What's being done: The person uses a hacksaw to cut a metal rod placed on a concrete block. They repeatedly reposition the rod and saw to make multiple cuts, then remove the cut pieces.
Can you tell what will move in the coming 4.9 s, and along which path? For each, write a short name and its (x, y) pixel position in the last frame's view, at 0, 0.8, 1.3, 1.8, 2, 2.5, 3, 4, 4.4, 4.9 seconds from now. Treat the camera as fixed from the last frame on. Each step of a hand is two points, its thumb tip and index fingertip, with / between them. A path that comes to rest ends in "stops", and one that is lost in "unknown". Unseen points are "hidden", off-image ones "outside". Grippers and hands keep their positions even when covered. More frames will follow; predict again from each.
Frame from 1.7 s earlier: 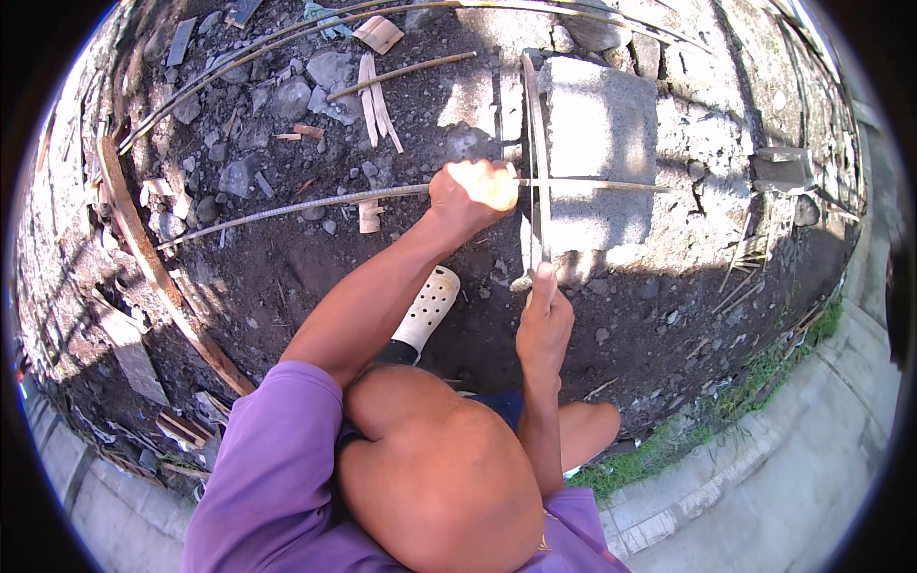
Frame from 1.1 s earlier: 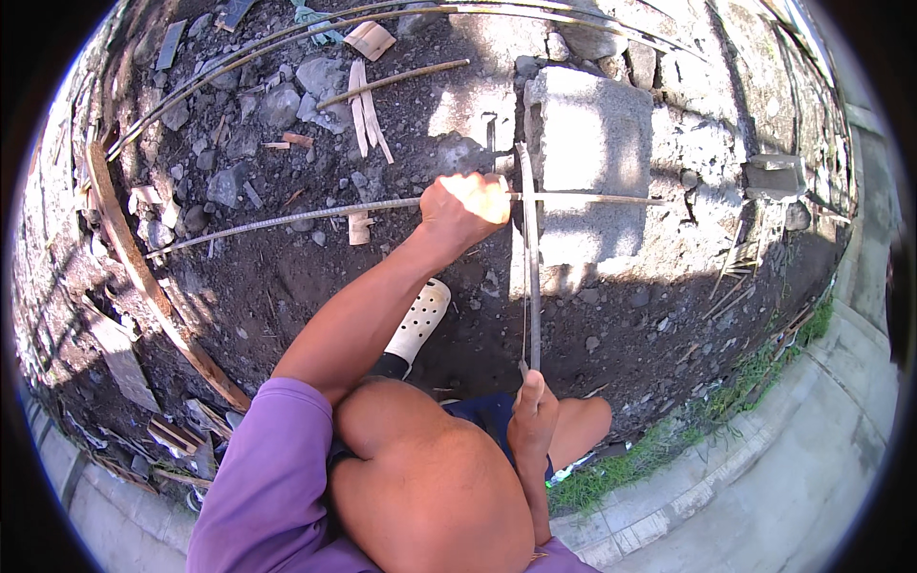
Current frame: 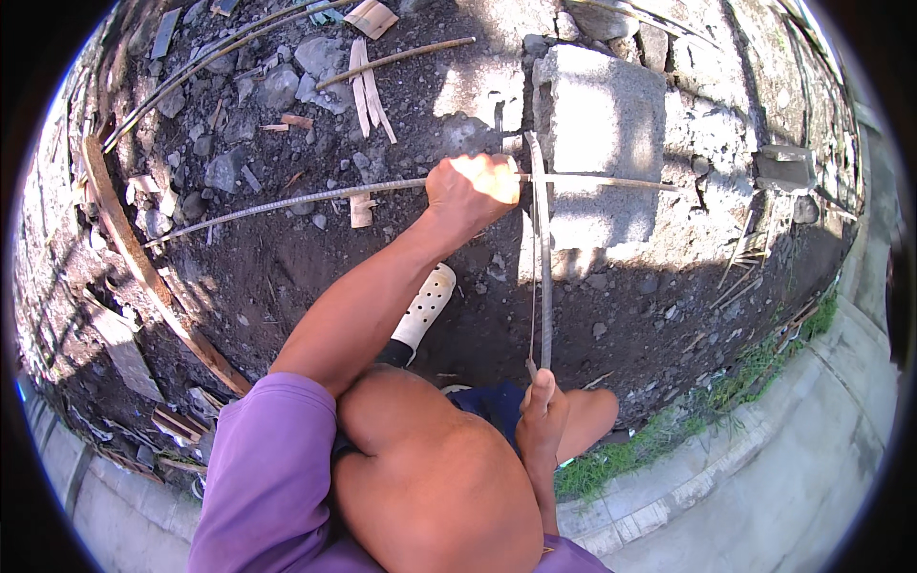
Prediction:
hacksaw with bent rebar frame: (545, 255) (542, 173) (543, 133) (547, 135) (546, 206) (539, 195) (540, 181) (534, 182) (536, 134) (535, 133)
right hand: (542, 348)/(529, 378) (535, 298)/(524, 324) (549, 237)/(537, 273) (544, 243)/(528, 271) (538, 318)/(522, 345) (533, 318)/(520, 345) (535, 304)/(525, 331) (533, 307)/(523, 337) (534, 254)/(524, 280) (537, 256)/(528, 284)

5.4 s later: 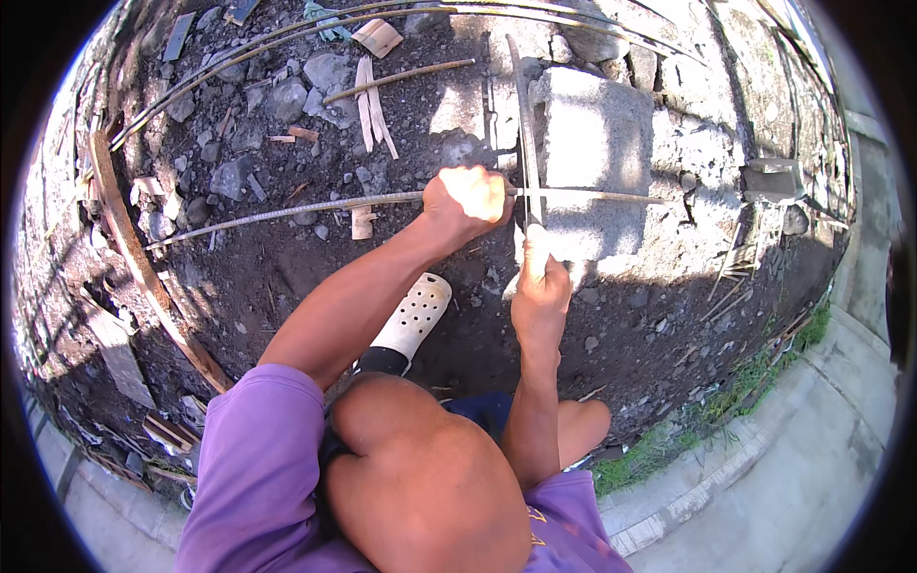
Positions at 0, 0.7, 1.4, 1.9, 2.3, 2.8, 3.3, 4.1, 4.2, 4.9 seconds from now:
hacksaw with bent rebar frame: (527, 143) (549, 174) (532, 152) (549, 154) (538, 203) (550, 164) (588, 196) (549, 154) (549, 153) (534, 165)
long ribbed metal rod: (403, 198) (404, 196) (403, 197) (405, 197) (404, 197) (404, 199) (414, 163) (401, 159) stops
left hand: (499, 194)/(487, 198) (503, 193)/(489, 195) (499, 194)/(490, 198) (502, 195)/(493, 199) (496, 197)/(490, 198) (499, 199)/(486, 191) (473, 173)/(470, 162) (465, 152)/(450, 149) (465, 153)/(450, 149) (493, 132)/(474, 155)
right hand: (533, 259)/(526, 287) (561, 272)/(537, 318) (541, 262)/(525, 295) (548, 251)/(525, 270) (535, 313)/(518, 346) (557, 266)/(535, 311) (604, 295)/(554, 335) (560, 249)/(532, 289) (560, 249)/(535, 292) (543, 280)/(533, 308)

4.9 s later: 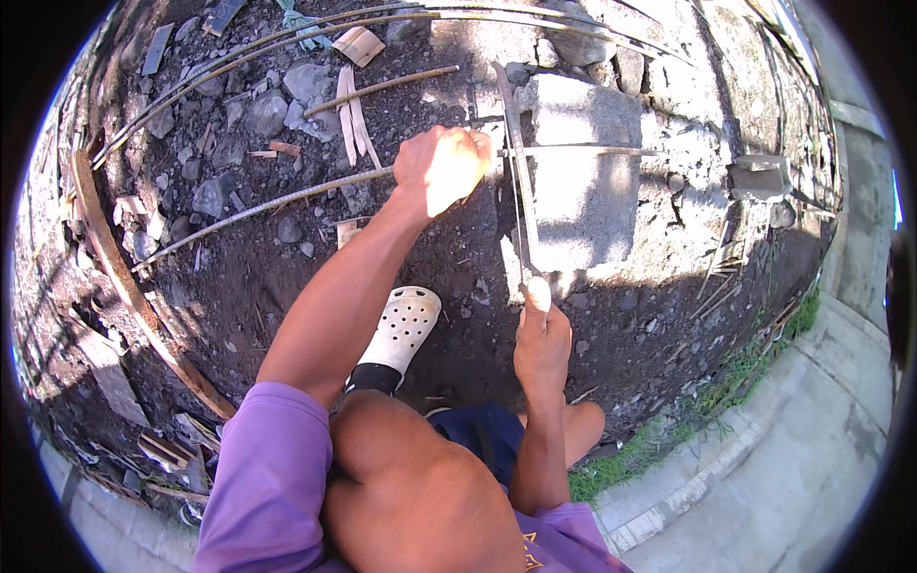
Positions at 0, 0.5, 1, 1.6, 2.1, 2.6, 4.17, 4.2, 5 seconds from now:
hacksaw with bent rebar frame: (521, 175) (521, 174) (522, 199) (522, 226) (539, 244) (538, 247) (518, 136) (512, 110) (540, 242)
left hand: (479, 142)/(460, 166) (480, 163)/(469, 162) (478, 161)/(470, 162) (474, 148)/(455, 176) (479, 152)/(469, 172) (482, 154)/(467, 177) (468, 144)/(458, 165) (469, 140)/(458, 162) (473, 147)/(458, 172)
right hand: (534, 293)/(524, 319) (536, 290)/(525, 320) (536, 312)/(527, 348) (535, 323)/(526, 362) (551, 340)/(537, 387) (548, 342)/(534, 387) (534, 262)/(532, 311) (529, 238)/(529, 286) (549, 325)/(533, 371)

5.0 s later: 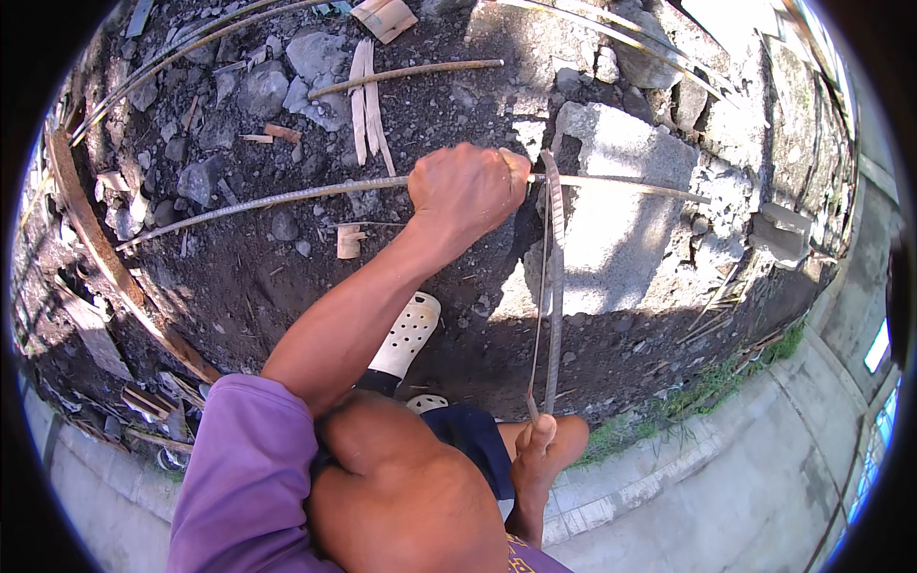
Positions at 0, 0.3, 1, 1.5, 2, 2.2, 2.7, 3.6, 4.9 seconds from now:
hacksaw with bent rebar frame: (556, 286) (565, 161) (557, 169) (569, 146) (561, 139) (550, 292) (561, 294) (565, 189) (558, 256)
right hand: (549, 380)/(524, 412) (553, 291)/(528, 326) (543, 314)/(522, 346) (556, 291)/(534, 332) (546, 294)/(530, 324) (540, 401)/(514, 425) (543, 394)/(520, 422) (564, 323)/(531, 358) (540, 385)/(518, 412)

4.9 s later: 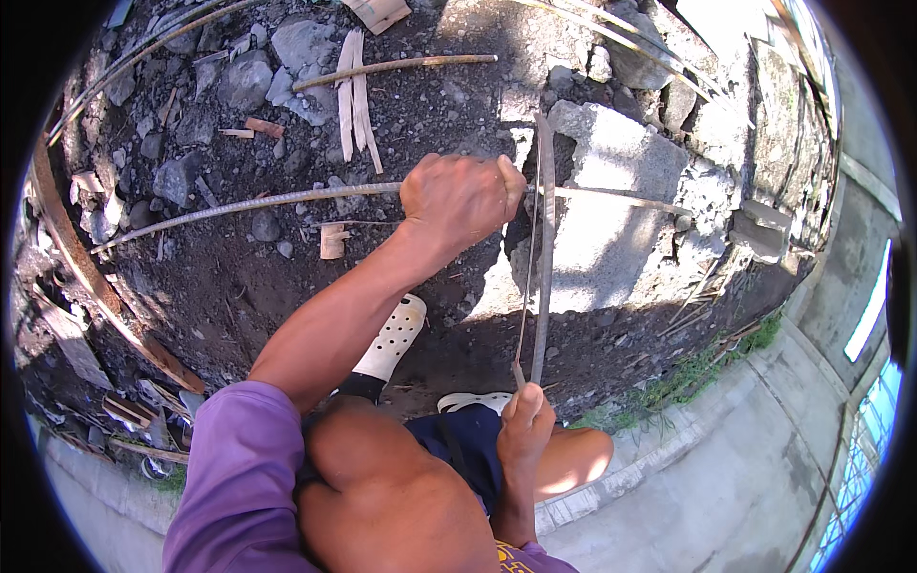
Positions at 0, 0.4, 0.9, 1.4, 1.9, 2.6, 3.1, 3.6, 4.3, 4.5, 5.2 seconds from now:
hacksaw with bent rebar frame: (547, 255) (553, 184) (565, 213) (532, 250) (542, 254) (548, 208) (546, 213) (548, 205) (574, 137) (575, 129) (549, 180)
long ribbed metal rod: (393, 188) (393, 193) (388, 228) (406, 191) (395, 187) stops
left hand: (505, 165)/(481, 195) (506, 177)/(481, 206) (506, 209)/(479, 241) (500, 161)/(475, 192) (501, 160)/(478, 192) (507, 155)/(480, 186) (506, 156)/(478, 188) (504, 157)/(479, 189) (506, 157)/(479, 184) (499, 157)/(480, 186) (496, 155)/(477, 184)
right hand: (533, 385)/(510, 411) (542, 315)/(518, 346) (527, 344)/(503, 371) (525, 386)/(509, 409) (532, 382)/(510, 408) (529, 334)/(509, 366) (531, 338)/(509, 368) (531, 334)/(512, 366) (574, 279)/(534, 323) (578, 267)/(536, 317) (542, 325)/(517, 361)

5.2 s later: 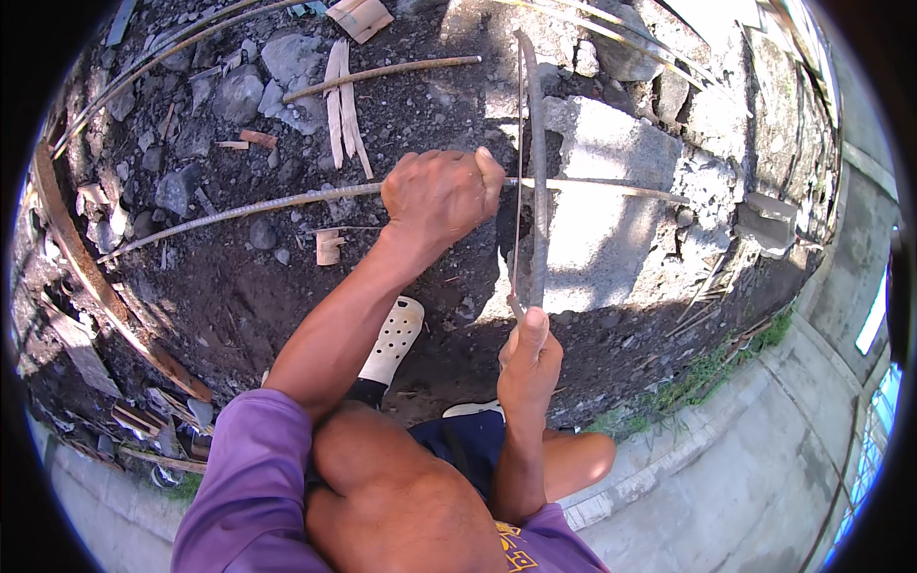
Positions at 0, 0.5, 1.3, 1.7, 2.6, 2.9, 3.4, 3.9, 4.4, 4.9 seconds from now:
hacksaw with bent rebar frame: (539, 178) (535, 128) (539, 233) (533, 221) (522, 195) (524, 306) (526, 292) (734, 314) (651, 330) (651, 330)
long ribbed metal rod: (381, 188) (380, 189) (379, 195) (381, 215) (387, 207) (382, 203) (375, 195) (403, 179) (413, 176) (403, 297)
left hand: (482, 154)/(466, 185) (484, 156)/(467, 184) (486, 162)/(472, 191) (484, 188)/(469, 212) (477, 175)/(453, 207) (480, 178)/(453, 206) (485, 172)/(453, 202) (455, 178)/(448, 172) (455, 187)/(456, 164) (420, 314)/(418, 276)
right hand: (536, 325)/(513, 363) (527, 285)/(507, 327) (528, 355)/(506, 389) (523, 359)/(505, 388) (504, 340)/(494, 369) (515, 414)/(500, 435) (520, 396)/(502, 417) (640, 409)/(596, 422) (650, 334)/(643, 331) (611, 318)/(639, 313)

